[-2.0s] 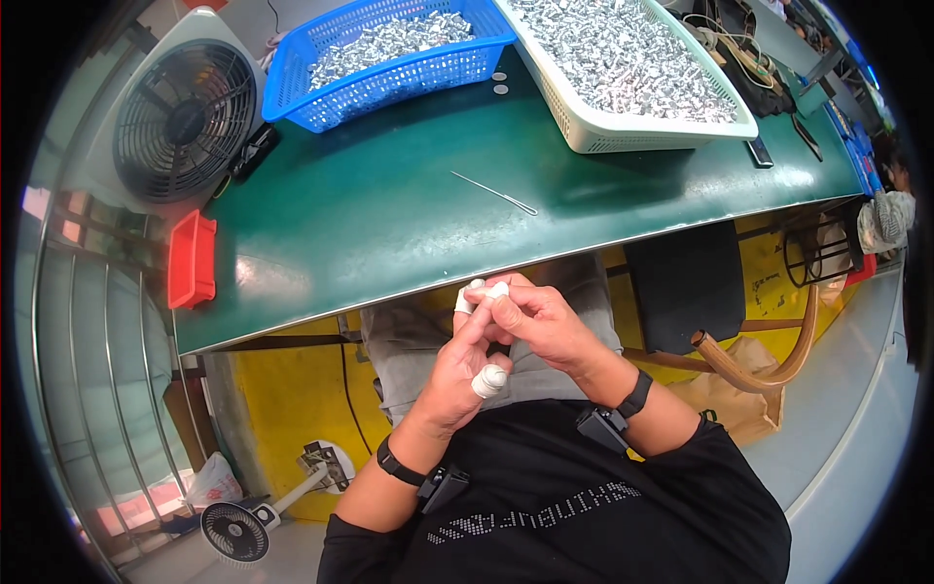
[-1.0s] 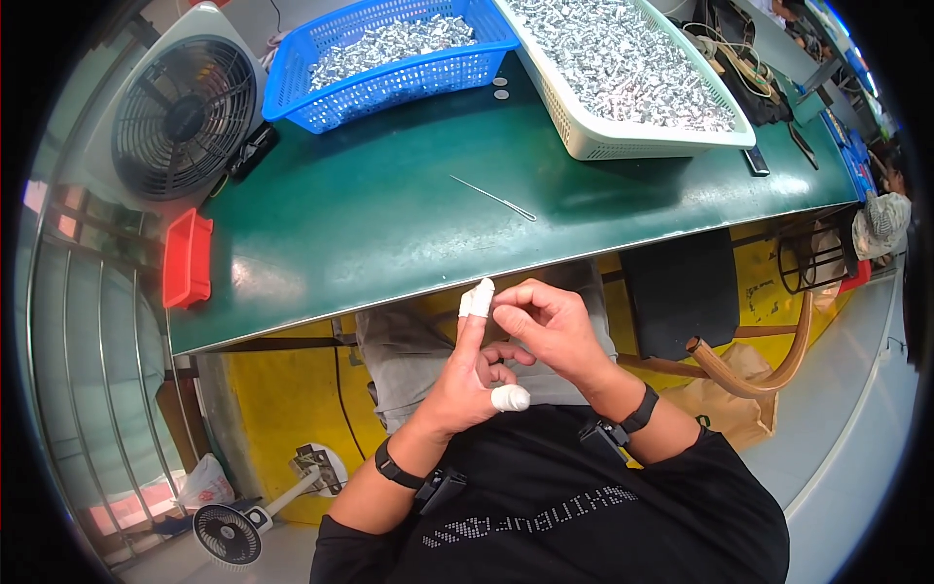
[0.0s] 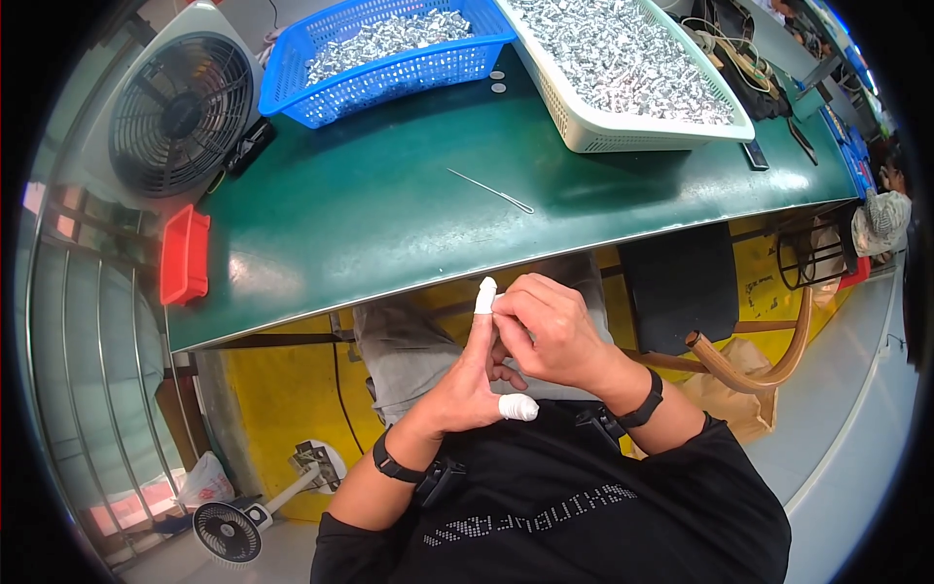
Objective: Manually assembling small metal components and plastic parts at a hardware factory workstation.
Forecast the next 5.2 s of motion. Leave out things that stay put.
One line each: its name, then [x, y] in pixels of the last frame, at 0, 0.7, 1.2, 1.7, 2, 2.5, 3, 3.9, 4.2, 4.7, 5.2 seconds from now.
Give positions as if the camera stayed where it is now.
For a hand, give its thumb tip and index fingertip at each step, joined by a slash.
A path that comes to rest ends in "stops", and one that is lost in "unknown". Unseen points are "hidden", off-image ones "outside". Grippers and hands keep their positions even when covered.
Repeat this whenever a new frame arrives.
thin metal needle tool: [492, 190] [492, 190] [492, 190] [492, 190] [492, 190] [492, 190] [492, 190] [492, 190] [501, 212] [511, 210] [493, 212]
left hand: [539, 413]/[486, 287] [506, 336]/[488, 287] [505, 346]/[506, 305] [523, 376]/[513, 328] [507, 366]/[509, 315] [510, 415]/[510, 290] [473, 399]/[517, 299] [472, 165]/[463, 142] [448, 223]/[436, 197] [427, 238]/[422, 205] [404, 250]/[411, 220]
right hand: [506, 316]/[506, 312] [489, 334]/[492, 329] [517, 312]/[506, 313] [503, 327]/[491, 329] [491, 322]/[480, 323] [479, 342]/[468, 334] [494, 324]/[480, 312] [540, 235]/[528, 218] [538, 239]/[525, 223] [540, 227]/[540, 207] outside

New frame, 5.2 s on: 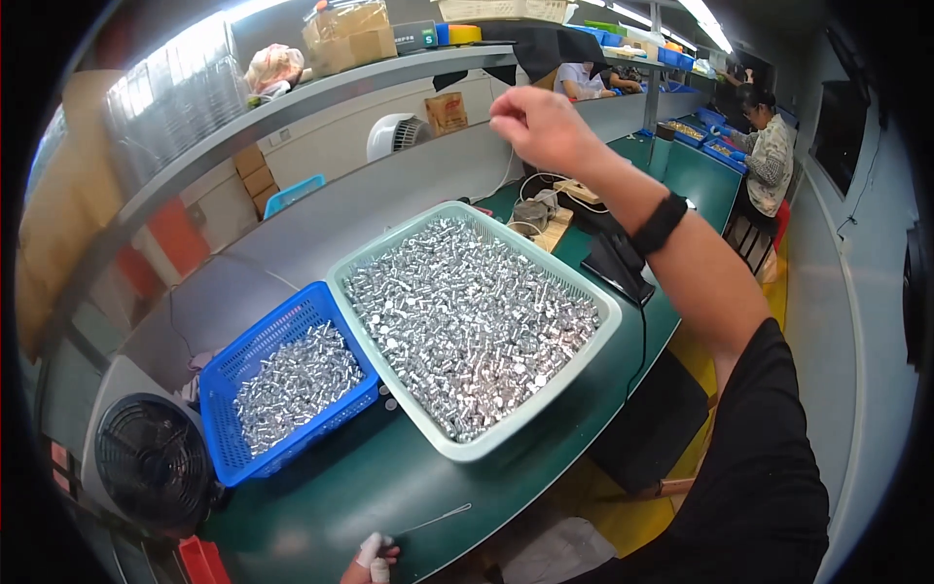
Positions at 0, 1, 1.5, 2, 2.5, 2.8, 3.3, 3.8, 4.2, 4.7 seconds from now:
black-handled scissors: hidden [486, 53] [371, 275] [280, 478] [228, 478] [222, 483] [230, 474] [245, 481] [248, 482] [259, 486]
left hand: [383, 560]/[377, 536] [394, 555]/[386, 534] [316, 471]/[316, 434] [268, 472]/[264, 442] [119, 466]/[189, 393] [112, 466]/[184, 383] [113, 453]/[193, 380] [115, 452]/[198, 375] [122, 450]/[197, 369] [125, 450]/[201, 369]
right hand: [500, 123]/[502, 114] [509, 60]/[505, 55] [430, 259]/[426, 287] [321, 448]/[295, 490] [239, 482]/[247, 498] [228, 476]/[241, 511] [239, 484]/[249, 498] [246, 523]/[259, 497] [245, 515]/[261, 496] [255, 521]/[269, 499]

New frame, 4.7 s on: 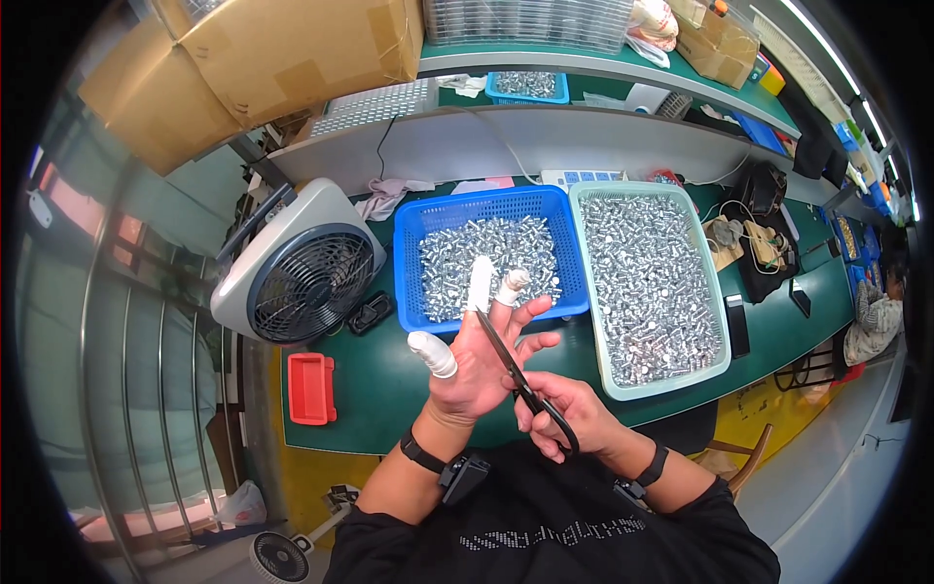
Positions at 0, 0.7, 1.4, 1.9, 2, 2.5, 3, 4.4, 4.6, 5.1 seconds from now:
left hand: [400, 339]/[486, 263] [406, 346]/[498, 269] [427, 344]/[503, 272] unknown
right hand: [538, 421]/[504, 384] [539, 422]/[507, 386] [531, 415]/[513, 394] [547, 408]/[518, 383] [549, 408]/[518, 381] [547, 411]/[522, 384] [541, 410]/[522, 378] [531, 408]/[524, 384] stops

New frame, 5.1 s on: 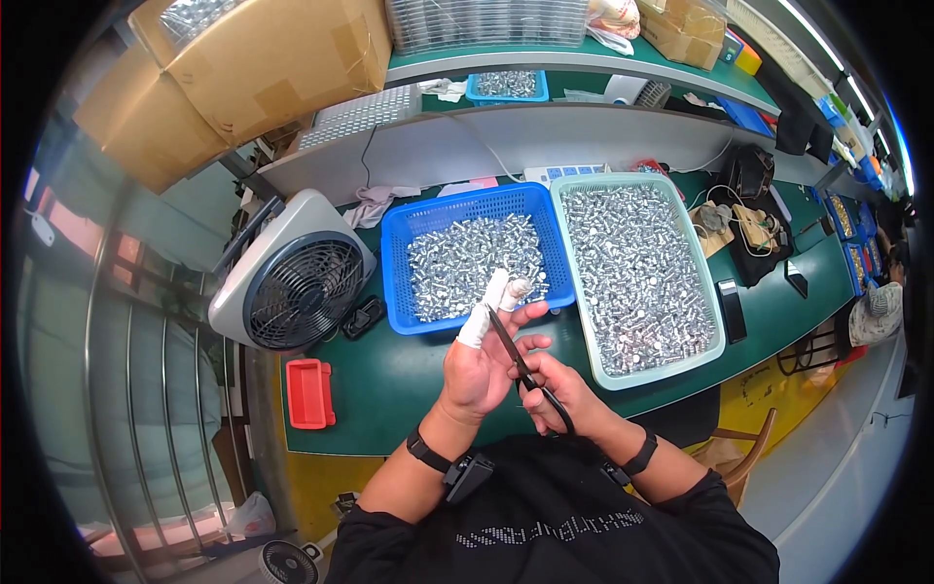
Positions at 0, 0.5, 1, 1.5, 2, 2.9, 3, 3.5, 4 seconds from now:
black-handled scissors: [525, 374] [526, 374] [527, 375] [525, 376] [526, 379] [531, 382] [531, 383] [640, 327] [786, 126]
right hand: [521, 397]/[513, 379] [520, 397]/[517, 379] [522, 401]/[517, 378] [512, 402]/[516, 381] [522, 399]/[515, 383] [526, 399]/[520, 386] [527, 405]/[517, 388] [626, 385]/[616, 317] [791, 158]/[795, 144]

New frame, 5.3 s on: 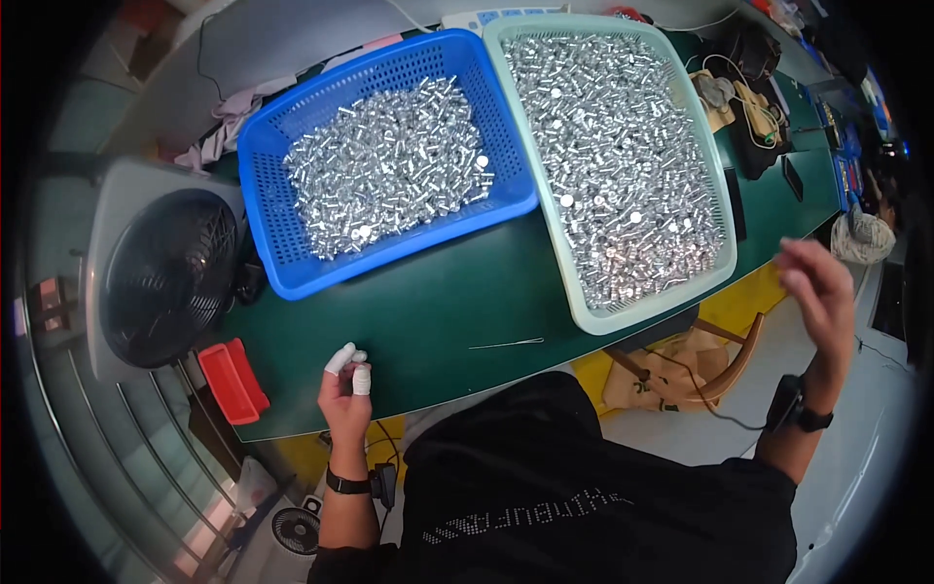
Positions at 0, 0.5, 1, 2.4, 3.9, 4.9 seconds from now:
thin metal needle tool: [508, 345] [508, 345] [519, 348] [563, 283] [541, 322] [533, 324]
left hand: [355, 369]/[349, 348] [332, 407]/[331, 361] [323, 415]/[327, 373] [446, 472]/[453, 466] [435, 425]/[432, 424] [370, 450]/[359, 442]
right hand: [790, 275]/[785, 243] [550, 361]/[540, 342] [554, 339]/[546, 335] [596, 307]/[582, 298] [569, 347]/[558, 343] [561, 347]/[547, 345]

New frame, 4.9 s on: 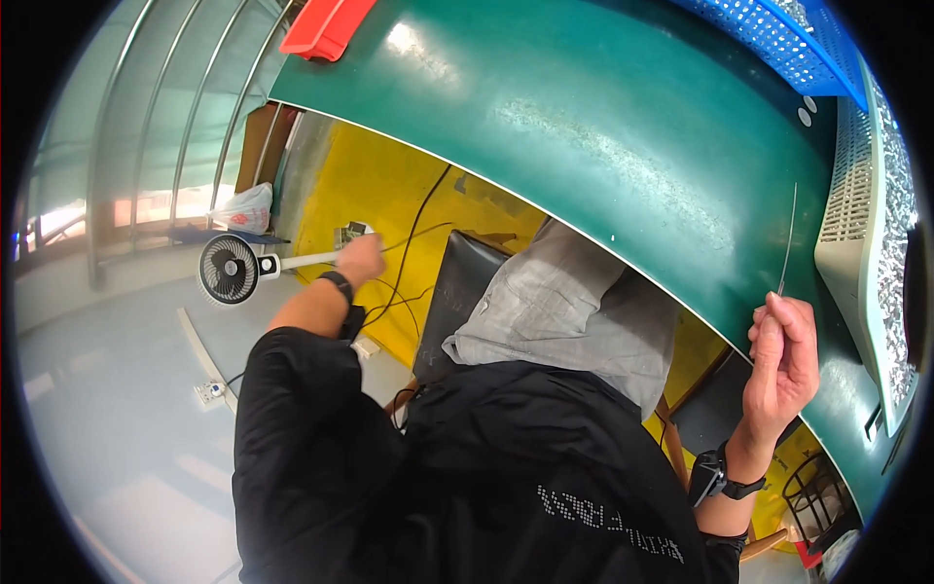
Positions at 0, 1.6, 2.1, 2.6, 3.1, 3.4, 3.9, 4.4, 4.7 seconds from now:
thin metal needle tool: [788, 248] [807, 271] [810, 282] [827, 284] [791, 278] [762, 274] [779, 269] [693, 331] [458, 399]
left hand: [379, 265]/[377, 249] [419, 378]/[424, 381] unknown
right hand: [770, 324]/[769, 300] [789, 331]/[791, 306] [783, 337]/[787, 312] [791, 339]/[804, 308] [785, 324]/[800, 292] [779, 320]/[786, 303] [782, 308]/[796, 280] [738, 338]/[731, 325] [489, 359]/[482, 359]

